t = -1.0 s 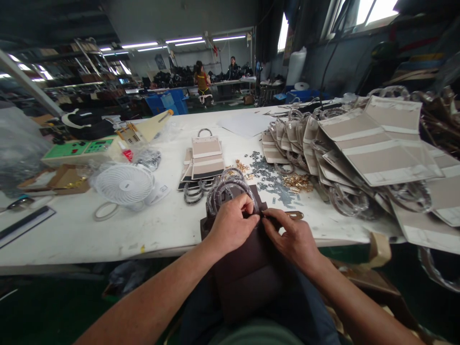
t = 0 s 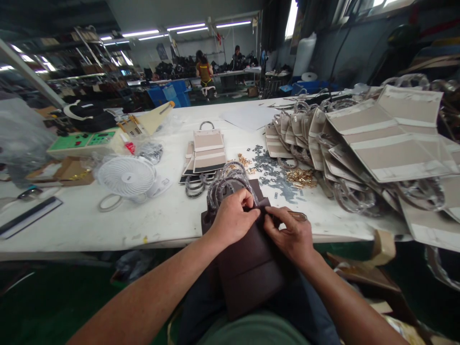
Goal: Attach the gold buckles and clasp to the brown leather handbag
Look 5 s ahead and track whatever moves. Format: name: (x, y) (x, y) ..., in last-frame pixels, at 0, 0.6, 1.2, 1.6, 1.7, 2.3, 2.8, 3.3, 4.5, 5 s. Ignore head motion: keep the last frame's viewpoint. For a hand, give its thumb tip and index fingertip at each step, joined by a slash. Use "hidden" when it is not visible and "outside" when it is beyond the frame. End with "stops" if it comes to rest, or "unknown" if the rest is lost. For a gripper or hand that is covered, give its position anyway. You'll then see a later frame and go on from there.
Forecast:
brown leather handbag panel with beige backing: (246, 255) (247, 255) (246, 256) (246, 250) (247, 247) (235, 229) (232, 217) (230, 136) (215, 150) (215, 150)
brown leather handbag panel with beige backing: hidden hidden hidden hidden hidden hidden hidden (231, 216) (239, 238) (238, 241)
small gold buckle: hidden hidden (263, 214) (269, 214) (269, 213) (219, 196) (200, 172) hidden hidden hidden
left hand: (256, 212)/(250, 209) (256, 214)/(252, 212) (257, 213)/(256, 216) (260, 213)/(254, 215) (258, 213)/(254, 217) (208, 185)/(187, 186) (182, 168)/(178, 169) (207, 218)/(206, 209) (209, 220)/(199, 208) (216, 219)/(211, 218)
right hand: (270, 215)/(264, 211) (268, 216)/(263, 215) (268, 215)/(264, 213) (273, 219)/(272, 195) (271, 216)/(269, 196) (277, 226)/(274, 202) (214, 217)/(208, 199) (185, 77)/(197, 97) (297, 185)/(299, 190) (262, 193)/(261, 197)

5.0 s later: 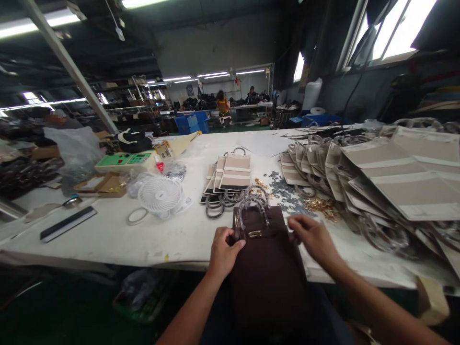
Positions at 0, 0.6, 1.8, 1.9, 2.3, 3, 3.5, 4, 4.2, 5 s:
brown leather handbag panel with beige backing: (264, 268) (249, 280) (260, 281) (259, 281) (259, 282) (264, 260) (269, 251) (269, 258) (268, 261) (268, 273)
small gold buckle: (291, 221) (239, 242) (242, 249) (242, 249) (246, 243) (242, 239) (246, 235) hidden hidden hidden
small gold buckle: hidden hidden hidden hidden hidden hidden (328, 210) (338, 232) (342, 236) (280, 241)
left hand: (242, 241)/(237, 240) (224, 244)/(226, 244) (235, 249)/(238, 242) (237, 249)/(238, 243) (242, 249)/(246, 239) (241, 230)/(237, 227) (257, 236)/(258, 218) (269, 236)/(273, 227) (271, 235)/(272, 230) (286, 229)/(283, 222)
right hand: (288, 219)/(286, 223) (240, 246)/(241, 247) (245, 255)/(241, 250) (246, 255)/(241, 251) (249, 249)/(249, 239) (295, 215)/(295, 216) (329, 212)/(325, 214) (339, 235)/(332, 232) (338, 237)/(336, 237) (271, 252)/(268, 251)

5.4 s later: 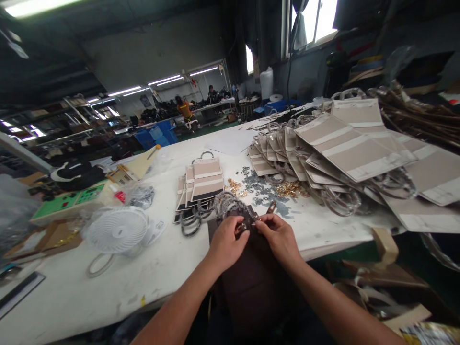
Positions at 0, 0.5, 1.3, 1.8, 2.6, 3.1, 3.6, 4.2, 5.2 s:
brown leather handbag panel with beige backing: (250, 276) (254, 277) (256, 289) (258, 289) (259, 290) (258, 285) (258, 284) (260, 293) (260, 290)
small gold buckle: (254, 223) (264, 226) (267, 235) (265, 238) (267, 237) (268, 236) (269, 239) (271, 243) (273, 243)
left hand: (249, 230)/(246, 219) (257, 243)/(248, 226) (257, 248)/(251, 238) (260, 241)/(258, 241) (264, 242)/(261, 247) (260, 241)/(266, 237) (260, 242)/(264, 244) (264, 248)/(266, 248) (269, 247)/(273, 248)
right hand: (258, 220)/(260, 221) (268, 229)/(263, 223) (272, 240)/(267, 236) (271, 243)/(265, 236) (275, 241)/(267, 236) (273, 240)/(269, 236) (270, 241)/(264, 238) (276, 249)/(272, 245) (273, 247)/(273, 240)

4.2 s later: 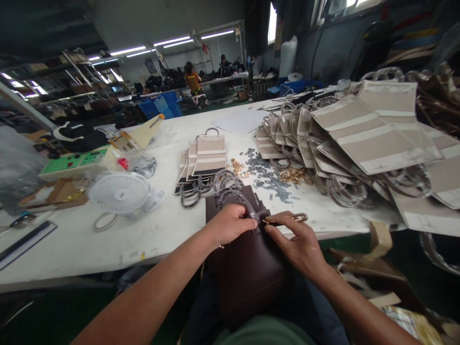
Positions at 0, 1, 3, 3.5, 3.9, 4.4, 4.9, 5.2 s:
brown leather handbag panel with beige backing: (248, 264) (247, 261) (209, 158) stops
small gold buckle: hidden hidden (245, 184) (233, 284) (246, 305) (238, 276) (235, 266) (236, 269)
right hand: (269, 227)/(266, 223) (267, 225)/(268, 218) (242, 187)/(245, 184) (228, 272)/(233, 270) (238, 287)/(238, 279) (239, 271)/(237, 261) (237, 269)/(241, 266) (238, 272)/(243, 276)

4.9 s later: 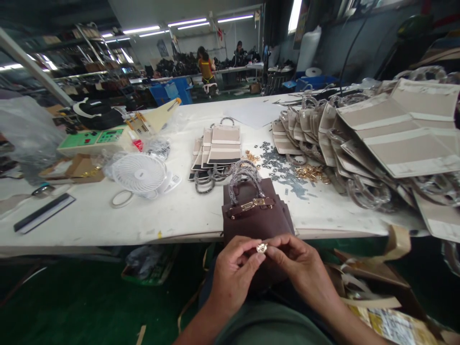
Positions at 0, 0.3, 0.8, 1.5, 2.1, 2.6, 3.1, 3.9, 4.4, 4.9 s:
brown leather handbag panel with wrapped handle: (255, 233) (255, 233) (255, 233) (255, 233) (258, 242) (259, 239) (263, 235) (266, 235) stops
small gold buckle: (262, 248) (262, 251) (264, 252) (263, 249) (226, 235) (261, 199) (263, 200) (261, 202) hidden hidden
left hand: (263, 254)/(264, 245) (263, 254)/(264, 246) (265, 257)/(266, 249) (261, 254)/(264, 242) (233, 225)/(218, 209) (233, 206)/(227, 201) (235, 201)/(251, 198) (236, 200)/(253, 197) stops
right hand: (269, 250)/(267, 249) (268, 253)/(270, 258) (272, 253)/(270, 252) (266, 255)/(262, 244) (229, 233)/(228, 231) (264, 203)/(261, 199) (266, 203)/(259, 199) (265, 204)/(258, 203) stops

